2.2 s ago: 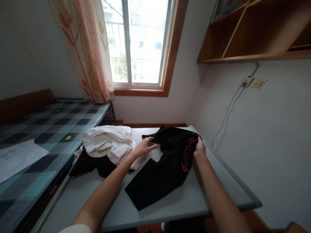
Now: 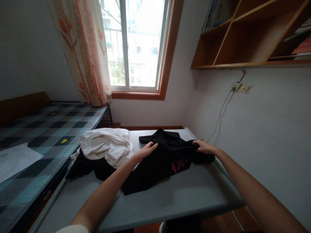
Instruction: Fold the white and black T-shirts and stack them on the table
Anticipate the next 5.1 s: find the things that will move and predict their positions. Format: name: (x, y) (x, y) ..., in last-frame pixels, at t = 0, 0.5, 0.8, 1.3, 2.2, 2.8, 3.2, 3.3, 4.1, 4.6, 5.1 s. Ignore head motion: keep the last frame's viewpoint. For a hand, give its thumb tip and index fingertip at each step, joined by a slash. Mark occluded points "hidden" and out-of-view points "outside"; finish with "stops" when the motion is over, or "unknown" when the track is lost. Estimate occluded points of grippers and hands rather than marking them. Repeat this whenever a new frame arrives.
black T-shirt with pink lettering: (166, 159) (167, 149) (170, 152) (168, 173) (176, 121) (183, 168) (178, 169) (177, 169) (174, 165) (173, 165) (174, 161)
left hand: (157, 148)/(156, 148) (150, 145)/(153, 142) (155, 159)/(156, 151) (137, 166)/(140, 161) (136, 121)/(135, 113) (142, 117)/(142, 115) (151, 140)/(153, 138) (153, 139)/(154, 136) (152, 135)/(148, 135) (151, 136)/(150, 136) (147, 123)/(148, 119)
right hand: (194, 150)/(194, 148) (200, 169)/(198, 163) (196, 146)/(191, 147) (209, 194)/(195, 182) unknown

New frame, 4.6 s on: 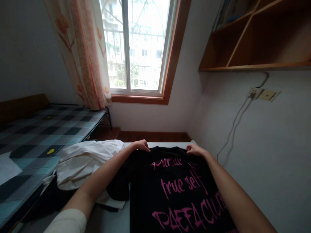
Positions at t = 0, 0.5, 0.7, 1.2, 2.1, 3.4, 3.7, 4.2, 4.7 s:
black T-shirt with pink lettering: (176, 195) (177, 189) (177, 194) (181, 197) (183, 197) (180, 202) stops
left hand: (149, 152)/(148, 152) (145, 135)/(147, 130) (151, 150)/(151, 148) (155, 157)/(153, 149) (155, 157)/(154, 149) (125, 140)/(128, 135) (120, 143)/(117, 140) (115, 144)/(117, 137) (148, 173)/(148, 160)
right hand: (188, 154)/(187, 152) (182, 139)/(183, 132) (179, 152)/(178, 147) (206, 153)/(208, 157) (204, 154)/(206, 154) (176, 166)/(177, 158) (176, 166)/(177, 158) unknown

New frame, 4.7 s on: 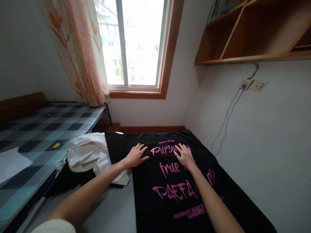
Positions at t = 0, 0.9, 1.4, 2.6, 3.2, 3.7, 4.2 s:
left hand: (148, 158)/(147, 147) (156, 172)/(155, 159) (155, 182)/(156, 167) (154, 181)/(155, 168) (152, 153)/(147, 144) (153, 148)/(148, 140) (148, 147)/(147, 143)
right hand: (174, 152)/(176, 146) (178, 153)/(179, 148) (182, 159)/(183, 152) (250, 196)/(264, 206) (183, 157)/(185, 150) (182, 153)/(184, 146) (186, 152)/(186, 147)

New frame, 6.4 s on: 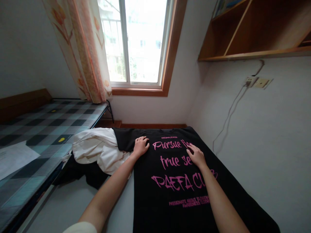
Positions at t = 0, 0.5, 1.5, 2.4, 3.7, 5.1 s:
left hand: (149, 143)/(149, 140) (149, 144)/(149, 140) (149, 144)/(149, 140) (123, 130)/(120, 130) (136, 127)/(136, 126) (145, 131)/(145, 127)
right hand: (188, 150)/(186, 146) (188, 150)/(186, 146) (188, 149)/(187, 146) (188, 149)/(187, 146) (188, 150)/(186, 146) (178, 148)/(176, 146)

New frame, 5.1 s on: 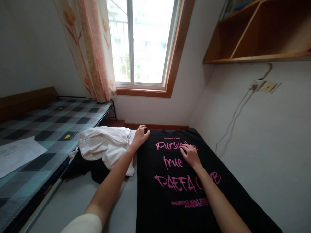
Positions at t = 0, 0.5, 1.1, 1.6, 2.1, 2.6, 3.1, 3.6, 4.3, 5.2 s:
white T-shirt: (105, 146) (105, 146) (106, 145) (104, 144) (102, 145) (102, 134) (94, 132) (97, 133) (100, 133) (106, 146)
plain black garment: (86, 168) (86, 168) (86, 168) (86, 168) (86, 168) (105, 163) (100, 162) (99, 163) (96, 162) (66, 169)
left hand: (149, 130)/(148, 127) (148, 135)/(146, 127) (133, 156)/(133, 143) (132, 149)/(127, 140) (118, 136)/(119, 133) (98, 125)/(94, 125) (88, 123)/(83, 123) (93, 124)/(88, 124) (94, 124)/(89, 124) (131, 143)/(129, 138)
right hand: (181, 149)/(178, 147) (143, 143)/(143, 137) (150, 140)/(147, 138) (150, 141)/(148, 139) (149, 141)/(147, 138) (133, 141)/(135, 132) (115, 147)/(116, 137) (118, 150)/(118, 145) (112, 143)/(110, 140) (169, 147)/(168, 145)

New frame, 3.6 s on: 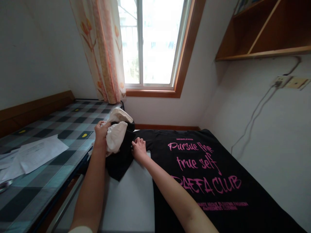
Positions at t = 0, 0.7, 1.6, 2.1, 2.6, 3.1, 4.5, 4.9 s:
white T-shirt: (116, 133) (118, 133) (124, 145) (125, 145) (128, 144) (149, 141) (182, 162) (183, 162)
plain black garment: (120, 161) (120, 159) (104, 163) (104, 163) (104, 163) (104, 163) (112, 152) (112, 151)
left hand: (111, 124)/(106, 124) (112, 124)/(107, 124) (144, 143)/(142, 138) (135, 132)/(136, 133) (159, 141)/(161, 141) (148, 130)/(148, 126) (132, 146)/(133, 145) (142, 141)/(141, 140)
right hand: (132, 149)/(132, 145) (126, 143)/(125, 140) (182, 148)/(181, 146) (183, 151)/(181, 150) (163, 149)/(163, 140) (194, 120)/(189, 122) (170, 145)/(170, 141) (176, 141)/(174, 140)

